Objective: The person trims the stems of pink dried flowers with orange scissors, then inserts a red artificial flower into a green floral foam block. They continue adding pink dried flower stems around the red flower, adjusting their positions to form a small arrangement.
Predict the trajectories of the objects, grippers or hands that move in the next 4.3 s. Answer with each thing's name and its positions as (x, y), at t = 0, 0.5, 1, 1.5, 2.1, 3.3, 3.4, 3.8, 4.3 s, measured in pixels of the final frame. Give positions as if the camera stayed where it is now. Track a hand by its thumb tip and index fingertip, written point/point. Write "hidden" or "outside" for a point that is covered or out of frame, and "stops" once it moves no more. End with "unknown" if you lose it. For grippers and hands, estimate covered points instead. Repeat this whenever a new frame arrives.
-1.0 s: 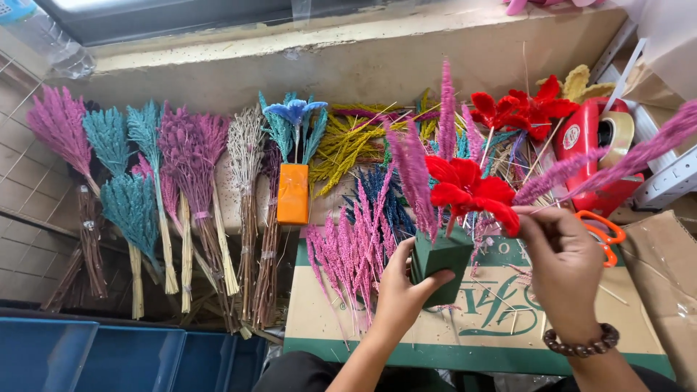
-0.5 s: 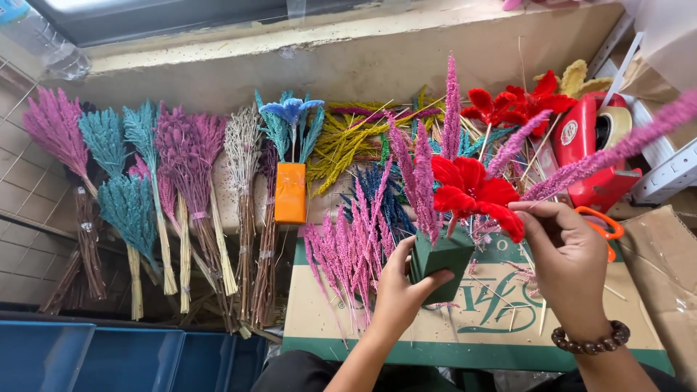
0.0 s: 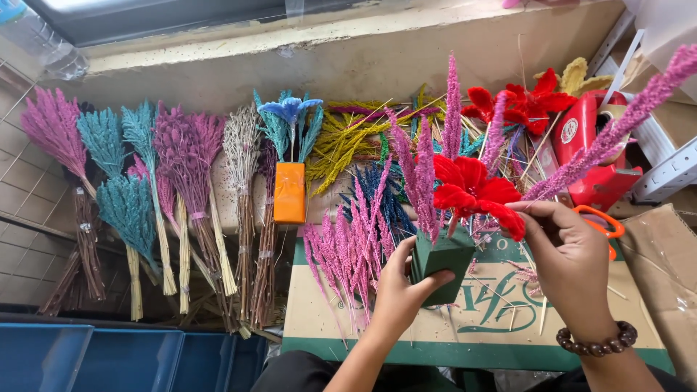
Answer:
green foam block with red flower and pink stems: (442, 260) (441, 261) (442, 260) (443, 259) (435, 253) (341, 207) (334, 206) (314, 205) (314, 205)
long pink dried flower stem: (604, 139) (587, 128) (555, 163) (556, 166) (546, 164) (371, 88) (354, 86) (319, 86) (326, 82)
short pink dried flower stem: hidden hidden hidden hidden hidden (391, 249) (404, 238) (435, 226) (436, 228)
left hand: (450, 273)/(427, 241) (450, 273)/(427, 241) (446, 271)/(428, 236) (447, 271)/(428, 237) (443, 267)/(422, 233) (348, 216)/(326, 195) (340, 214)/(318, 194) (320, 211)/(298, 196) (322, 210)/(299, 194)
right hand: (518, 216)/(512, 209) (505, 223)/(505, 209) (480, 236)/(499, 216) (482, 232)/(485, 235) (468, 236)/(472, 235) (422, 285)/(430, 296) (446, 268)/(449, 279) (427, 274)/(428, 267) (347, 317)/(339, 317)

